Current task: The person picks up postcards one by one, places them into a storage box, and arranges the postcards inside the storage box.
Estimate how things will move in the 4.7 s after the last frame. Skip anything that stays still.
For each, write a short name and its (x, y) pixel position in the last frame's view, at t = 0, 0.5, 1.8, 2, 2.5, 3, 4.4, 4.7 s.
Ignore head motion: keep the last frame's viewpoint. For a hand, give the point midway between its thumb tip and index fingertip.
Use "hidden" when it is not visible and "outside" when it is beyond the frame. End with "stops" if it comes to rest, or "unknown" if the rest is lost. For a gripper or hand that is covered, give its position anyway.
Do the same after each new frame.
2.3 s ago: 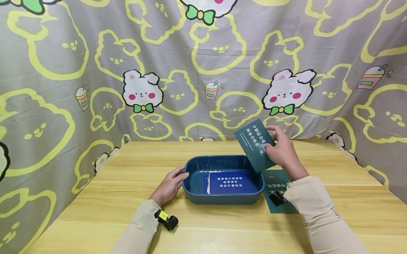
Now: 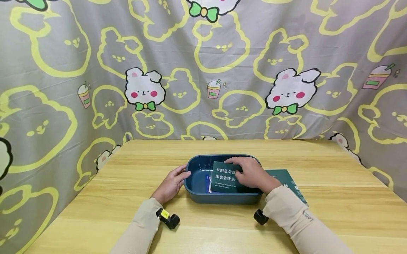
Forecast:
green postcard with three lines of white text: (287, 189) (287, 189) (287, 189) (284, 192) (284, 188) (285, 184) (288, 161) (287, 159)
right hand: (231, 168) (232, 169) (277, 164) (281, 177) (289, 181) (294, 179) (299, 154) (299, 151)

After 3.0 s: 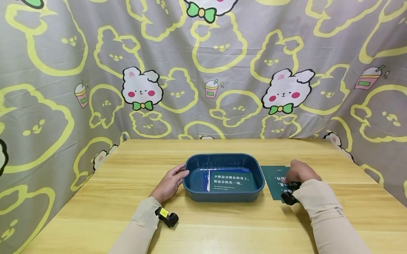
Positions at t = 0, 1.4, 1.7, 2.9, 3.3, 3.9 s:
green postcard with three lines of white text: (282, 182) (284, 159) (283, 157) (278, 149) (275, 147) (268, 145)
right hand: (290, 177) (294, 152) (294, 149) (287, 140) (286, 138) (280, 135)

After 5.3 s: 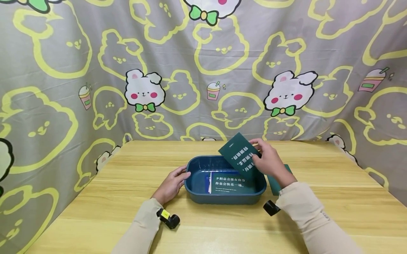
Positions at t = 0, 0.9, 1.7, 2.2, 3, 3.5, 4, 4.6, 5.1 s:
green postcard with three lines of white text: (244, 157) (233, 179) (232, 182) stops
green postcard with white and pale lettering: (281, 179) (281, 179) (281, 179) (281, 179) (282, 179) (285, 179) (282, 180) (281, 169) (280, 165)
right hand: (253, 149) (235, 169) (234, 173) (246, 157) (284, 177) (289, 178) (285, 181) (291, 163) (291, 160)

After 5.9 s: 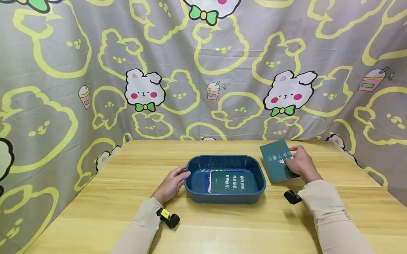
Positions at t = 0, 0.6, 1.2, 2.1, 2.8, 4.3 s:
green postcard with white and pale lettering: (280, 162) (280, 158) (279, 154) (277, 150) (272, 147) (245, 158)
right hand: (290, 155) (291, 152) (290, 149) (288, 144) (285, 141) (255, 149)

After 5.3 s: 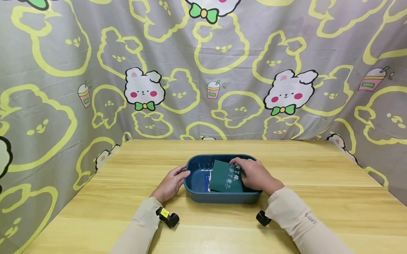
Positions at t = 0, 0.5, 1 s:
right hand: (238, 169) (232, 177) (233, 180)

